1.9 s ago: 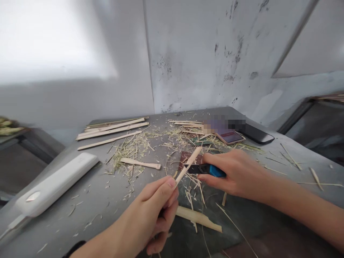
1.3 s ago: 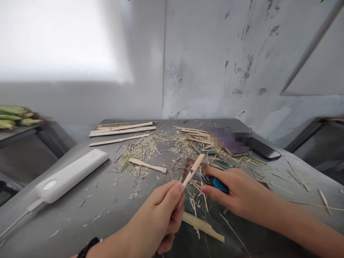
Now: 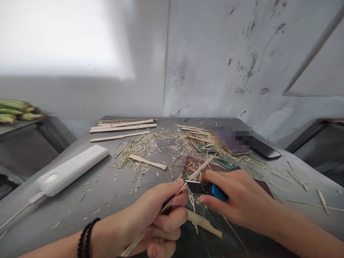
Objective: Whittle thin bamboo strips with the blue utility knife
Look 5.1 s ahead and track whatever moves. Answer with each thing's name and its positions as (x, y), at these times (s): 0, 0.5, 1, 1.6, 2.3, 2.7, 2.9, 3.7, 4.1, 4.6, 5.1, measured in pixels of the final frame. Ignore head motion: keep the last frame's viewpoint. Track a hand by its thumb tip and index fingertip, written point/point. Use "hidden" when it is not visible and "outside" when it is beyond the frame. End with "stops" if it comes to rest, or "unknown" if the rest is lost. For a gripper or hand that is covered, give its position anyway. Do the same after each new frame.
blue utility knife: (217, 191) (216, 196) (216, 188) (220, 177) (226, 170) (221, 178) (220, 182) (219, 184) (209, 181) (213, 173) (210, 192)
thin flat bamboo strip: (183, 188) (187, 188) (185, 186) (184, 184) (186, 179) (185, 179) (184, 180) (180, 182) (169, 171) (149, 150) (172, 172)
left hand: (183, 179)/(179, 206) (188, 182)/(184, 209) (183, 180)/(180, 208) (182, 178)/(179, 206) (187, 175)/(172, 203) (187, 179)/(174, 207) (189, 179)/(175, 208) (181, 189)/(170, 202) (152, 177)/(155, 182) (143, 154)/(138, 161) (167, 176)/(157, 181)
right hand: (198, 197)/(205, 187) (198, 200)/(206, 193) (198, 191)/(208, 185) (203, 181)/(217, 177) (210, 176)/(223, 168) (204, 184)/(205, 172) (204, 185)/(204, 174) (203, 186)/(204, 174) (203, 183)/(198, 173) (205, 178)/(203, 170) (203, 199)/(197, 186)

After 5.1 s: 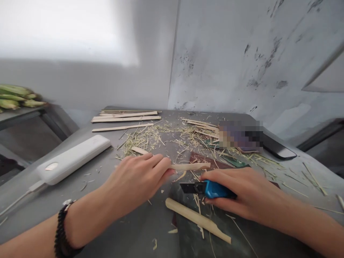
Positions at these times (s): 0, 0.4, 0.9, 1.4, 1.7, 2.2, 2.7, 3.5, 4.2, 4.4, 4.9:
blue utility knife: (217, 190) (219, 193) (219, 191) (220, 174) (223, 168) (224, 164) (232, 163) (222, 184) (219, 176) (218, 171) (221, 162)
thin flat bamboo strip: (176, 167) (182, 169) (188, 177) (189, 180) (188, 177) (183, 174) (175, 162) (188, 181) (192, 182) (188, 178) (186, 174)
left hand: (171, 171)/(160, 175) (180, 166)/(175, 191) (188, 176)/(182, 202) (190, 182)/(180, 204) (189, 181)/(178, 200) (179, 171)/(163, 191) (176, 165)/(167, 185) (190, 185)/(185, 212) (205, 192)/(187, 208) (194, 189)/(176, 203) (185, 179)/(168, 193)
right hand: (209, 196)/(202, 183) (209, 201)/(202, 182) (210, 200)/(202, 179) (213, 179)/(209, 167) (218, 171)/(215, 161) (226, 160)/(223, 150) (219, 165)/(218, 154) (212, 187)/(206, 174) (210, 178)/(211, 168) (211, 173)/(211, 166) (220, 162)/(216, 154)

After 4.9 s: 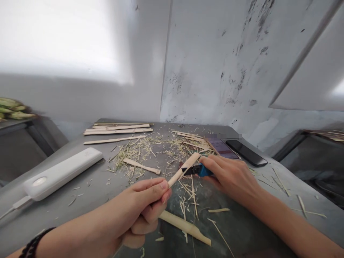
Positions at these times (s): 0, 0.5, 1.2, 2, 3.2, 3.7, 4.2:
blue utility knife: (204, 171) (202, 180) (203, 186) (201, 184) (192, 184) (192, 186) (196, 177)
thin flat bamboo strip: (173, 181) (174, 187) (173, 186) (168, 182) (164, 180) (162, 182) (138, 146)
left hand: (172, 186)/(157, 200) (172, 184)/(174, 210) (176, 187)/(172, 203) (167, 188)/(166, 199) (153, 187)/(150, 197) (146, 192)/(145, 201) (131, 154)/(127, 167)
right hand: (203, 170)/(200, 163) (193, 185)/(193, 174) (195, 190)/(192, 177) (193, 192)/(197, 178) (185, 191)/(197, 185) (183, 197)/(194, 187) (188, 181)/(198, 178)

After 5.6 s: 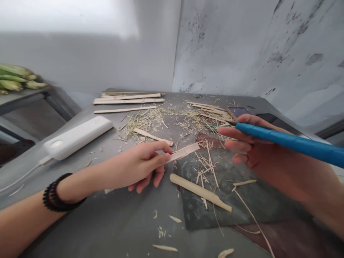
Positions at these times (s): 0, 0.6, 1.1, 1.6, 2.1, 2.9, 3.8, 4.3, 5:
blue utility knife: (285, 140) (263, 147) (250, 142) (251, 140) (252, 140) (252, 140) (260, 146) (260, 145) (259, 150)
right hand: (252, 127)/(241, 121) (232, 146)/(226, 143) (221, 148)/(218, 140) (223, 145)/(219, 141) (222, 144)/(218, 141) (223, 145)/(218, 141) (226, 151)/(225, 146) (226, 153)/(226, 148) (219, 161)/(221, 149)

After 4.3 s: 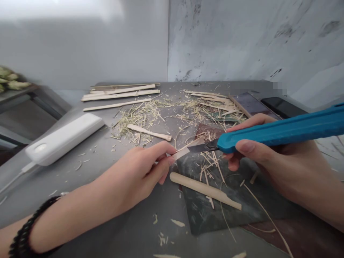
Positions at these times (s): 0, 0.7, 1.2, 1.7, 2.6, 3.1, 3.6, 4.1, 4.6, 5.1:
blue utility knife: (277, 133) (277, 139) (277, 139) (280, 135) (286, 151) (288, 157) (292, 158) (315, 120) (297, 155) (289, 158)
left hand: (173, 159)/(171, 168) (173, 158)/(173, 164) (173, 159)/(173, 165) (172, 158)/(173, 164) (176, 157)/(172, 164) (176, 157)/(175, 160) (178, 158)/(176, 162) (173, 162)/(173, 165) (182, 162)/(176, 166) (182, 159)/(174, 160)
right hand: (232, 146)/(231, 138) (225, 155)/(226, 141) (224, 154)/(225, 141) (229, 142)/(233, 135) (222, 154)/(232, 145) (226, 160)/(234, 147) (226, 160)/(237, 148) (256, 118)/(273, 122) (231, 157)/(238, 150) (226, 171)/(235, 152)

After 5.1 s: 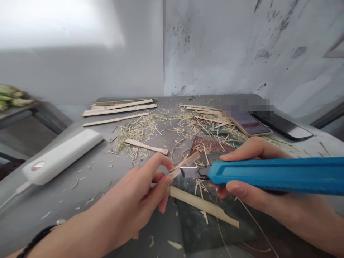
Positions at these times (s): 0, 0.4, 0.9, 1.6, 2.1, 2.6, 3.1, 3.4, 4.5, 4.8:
blue utility knife: (273, 174) (273, 174) (278, 178) (285, 178) (273, 144) (236, 173) (231, 177) (226, 193) (222, 196) (225, 189)
thin flat bamboo strip: (175, 173) (173, 173) (174, 172) (174, 169) (153, 154) (159, 156) (158, 155) (170, 178) (178, 185) (181, 187)
left hand: (178, 175)/(172, 176) (175, 173)/(169, 174) (177, 172)/(170, 172) (174, 172)/(170, 171) (161, 152)/(157, 156) (164, 154)/(159, 163) (163, 155)/(154, 167) (176, 166)/(164, 187) (180, 174)/(175, 191) (181, 176)/(174, 195)
right hand: (220, 188)/(227, 167) (219, 182)/(227, 166) (216, 181)/(225, 165) (218, 179)/(227, 166) (233, 145)/(222, 131) (221, 157)/(207, 131) (216, 183)/(197, 158) (210, 199)/(202, 180) (208, 204)/(197, 182) (208, 198)/(199, 177)

